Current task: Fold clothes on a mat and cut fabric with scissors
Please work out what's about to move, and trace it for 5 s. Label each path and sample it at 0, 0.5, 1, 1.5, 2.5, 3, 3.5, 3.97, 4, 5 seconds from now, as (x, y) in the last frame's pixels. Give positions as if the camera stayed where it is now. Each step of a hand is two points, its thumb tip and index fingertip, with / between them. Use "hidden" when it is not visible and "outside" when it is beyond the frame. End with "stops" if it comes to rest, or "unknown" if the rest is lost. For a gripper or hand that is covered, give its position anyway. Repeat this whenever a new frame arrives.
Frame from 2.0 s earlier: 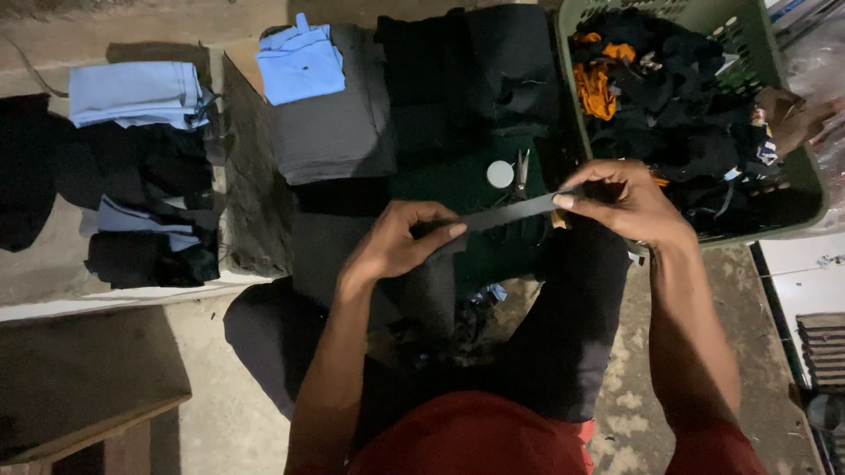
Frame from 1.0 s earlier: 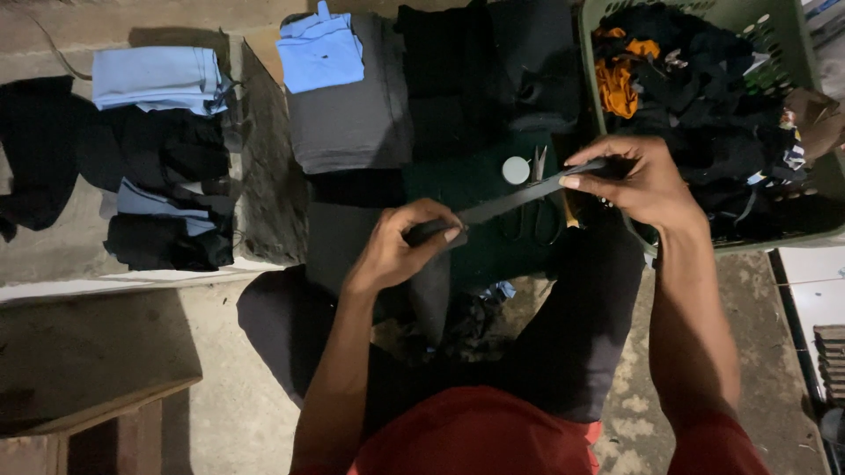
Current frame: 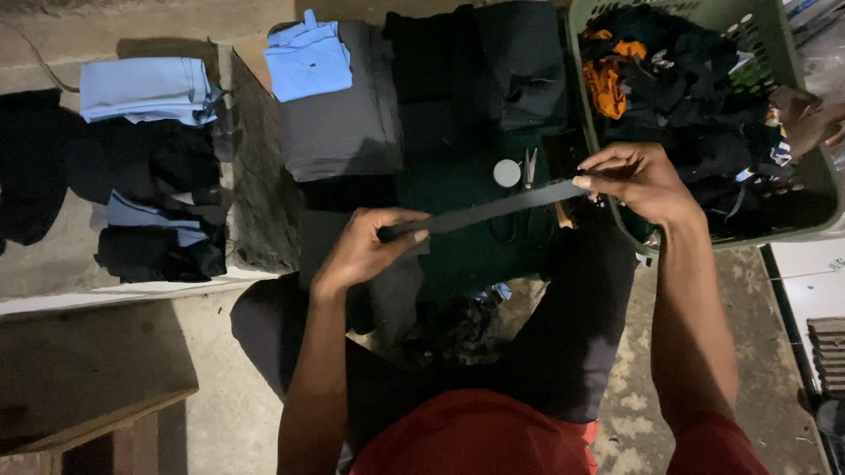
dark grey fabric piece: (449, 227) (446, 231) (427, 256) (419, 277) (423, 276) (427, 278) (431, 285) stops
black-handled scissors: (526, 205) (526, 205) (526, 205) (524, 197) (519, 267) (491, 288) (481, 281) stops
left hand: (424, 237)/(432, 219) (422, 243)/(426, 228) (437, 249)/(438, 238) (439, 238)/(442, 226) (444, 239)/(446, 216) (450, 243)/(451, 219) (458, 250)/(459, 222) (463, 256)/(464, 227) stops
right hand: (580, 184)/(578, 169) (575, 174)/(580, 159) (561, 156)/(569, 144) (510, 217)/(537, 202) (541, 316)/(529, 271) (502, 332)/(488, 289) (494, 315)/(481, 278) (487, 306)/(474, 273) (487, 305)/(474, 274) (478, 303)/(476, 279)

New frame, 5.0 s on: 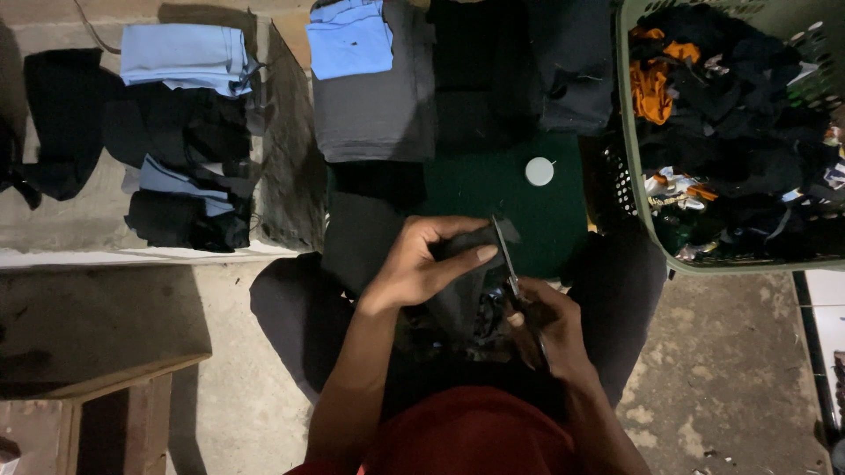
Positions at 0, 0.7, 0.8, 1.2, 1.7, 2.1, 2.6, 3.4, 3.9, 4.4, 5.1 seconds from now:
dark grey fabric piece: (457, 286) (456, 286) (456, 286) (447, 286) (393, 310) (395, 307) (393, 305) (403, 302) (414, 281) (415, 264) (432, 261)
black-handled scissors: (514, 285) (514, 285) (515, 285) (563, 249) (558, 201) (548, 217) stops
left hand: (492, 254)/(501, 228) (496, 253)/(501, 229) (496, 253)/(502, 229) (466, 250)/(472, 227) (387, 276)/(385, 242) (386, 271)/(377, 236) (387, 267)/(374, 232) (366, 241)/(347, 205) (370, 217)/(364, 209) (354, 207)/(298, 163) (405, 232)/(368, 174)
right hand: (501, 304)/(501, 279) (505, 311)/(507, 287) (505, 309)/(509, 284) (544, 230)/(563, 229) (542, 227)/(556, 224) (466, 248)/(475, 232) (472, 316)/(462, 297) (458, 296)/(461, 277) (476, 295)/(480, 281) (488, 268)/(487, 260) (513, 239)/(499, 244)

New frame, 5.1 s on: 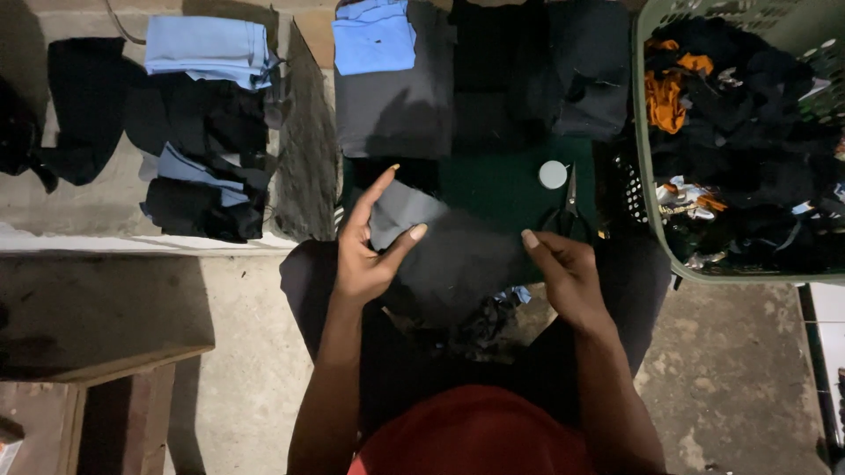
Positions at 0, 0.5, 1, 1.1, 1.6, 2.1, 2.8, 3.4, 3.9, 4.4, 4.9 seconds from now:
dark grey fabric piece: (449, 257) (424, 251) (411, 274) (414, 278) (428, 259) (430, 264) (452, 290) (452, 275) (453, 277) (459, 280) (462, 284)
left hand: (425, 227)/(393, 168) (402, 220)/(370, 160) (420, 248)/(403, 189) (423, 258)/(414, 202) (395, 218)/(379, 172) (449, 299)/(498, 236) (494, 299)/(468, 272) (491, 294)/(461, 271) (483, 295)/(451, 268) (487, 301)/(461, 267) (492, 305)/(473, 273)
right hand: (529, 240)/(514, 245) (545, 214)/(528, 223) (469, 255)/(471, 195) (462, 266)/(457, 209) (473, 266)/(482, 254) (469, 289)/(476, 279) (500, 293)/(502, 282) (497, 274)/(500, 277) (537, 232)/(537, 246) (516, 266)/(514, 241) (494, 262)/(496, 260)

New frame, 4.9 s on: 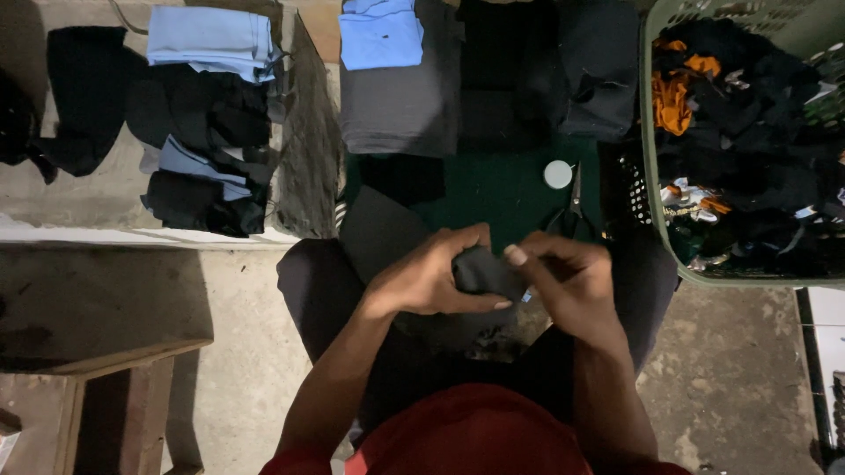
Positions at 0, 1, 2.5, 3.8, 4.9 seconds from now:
dark grey fabric piece: (473, 282) (463, 282) (461, 279) (460, 285) (532, 373)
left hand: (503, 304)/(485, 271) (492, 293)/(462, 260) (501, 291)/(473, 261) (485, 288)/(448, 259) (497, 375)/(431, 357)
right hand: (505, 261)/(507, 259) (519, 282)/(521, 280) (485, 260)/(487, 251) (513, 291)/(515, 269) (603, 335)/(595, 320)

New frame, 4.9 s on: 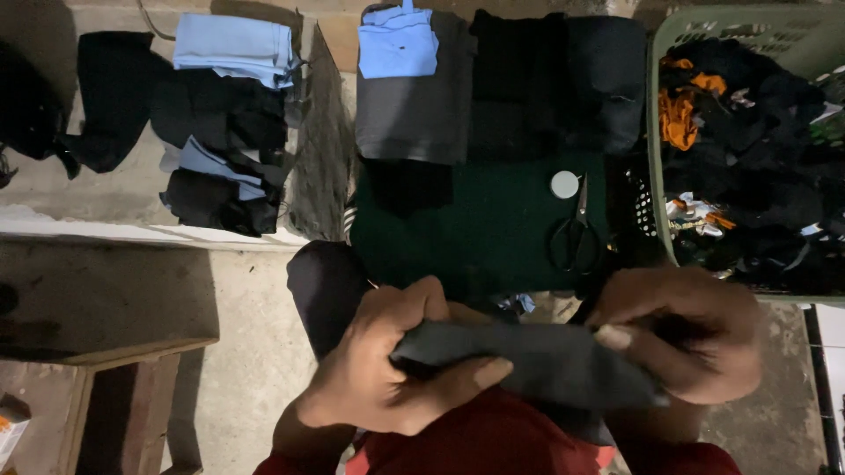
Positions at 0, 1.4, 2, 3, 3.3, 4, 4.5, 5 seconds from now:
dark grey fabric piece: (535, 363) (504, 330) (505, 330) (508, 322) (480, 311) (478, 312) (489, 280) (466, 228)
left hand: (502, 362)/(438, 344) (517, 325)/(466, 309) (521, 326)/(479, 305) (498, 317)/(451, 301) (477, 308)/(430, 293) (484, 315)/(449, 291) (455, 265)/(434, 219) (429, 176)/(424, 172)
right hand: (604, 330)/(597, 316) (610, 229)/(599, 250) (503, 304)/(501, 286) (670, 198)/(665, 205) (687, 200)/(677, 211) (493, 316)/(488, 285) (523, 271)/(529, 255) (507, 180)/(510, 173)

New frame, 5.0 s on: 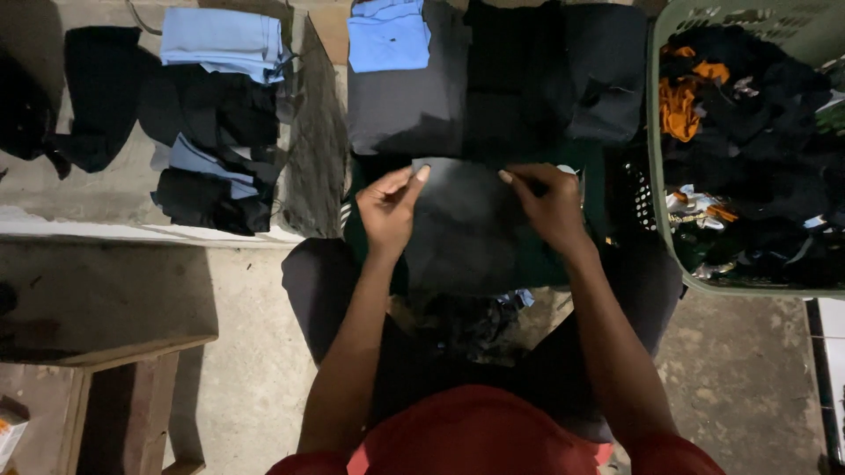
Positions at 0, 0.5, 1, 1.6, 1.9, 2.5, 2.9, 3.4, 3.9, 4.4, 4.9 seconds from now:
dark grey fabric piece: (462, 227) (460, 244) (468, 283) (522, 385) (533, 370) (535, 341) (514, 345) (485, 341) (466, 315) (442, 293) (424, 288)
dark grey fabric piece: hidden hidden hidden (490, 269) (473, 231) stops
left hand: (424, 174)/(419, 170) (442, 194)/(424, 201) (464, 255)/(452, 255) (455, 221)/(454, 221) (420, 168)/(414, 164) (516, 291)/(507, 281) (513, 292)/(516, 283) (502, 300)/(495, 301) (441, 271)/(436, 269) (408, 257)/(401, 259) (372, 252)/(367, 259)
right hand: (504, 177)/(507, 170) (459, 208)/(452, 173) (507, 271)/(504, 265) (642, 390)/(638, 393) (613, 369)/(607, 363) (547, 292)/(548, 282) (536, 288)/(534, 278) (539, 262)/(535, 264) (626, 216)/(613, 237) (669, 199)/(650, 227) (695, 198)/(677, 224)

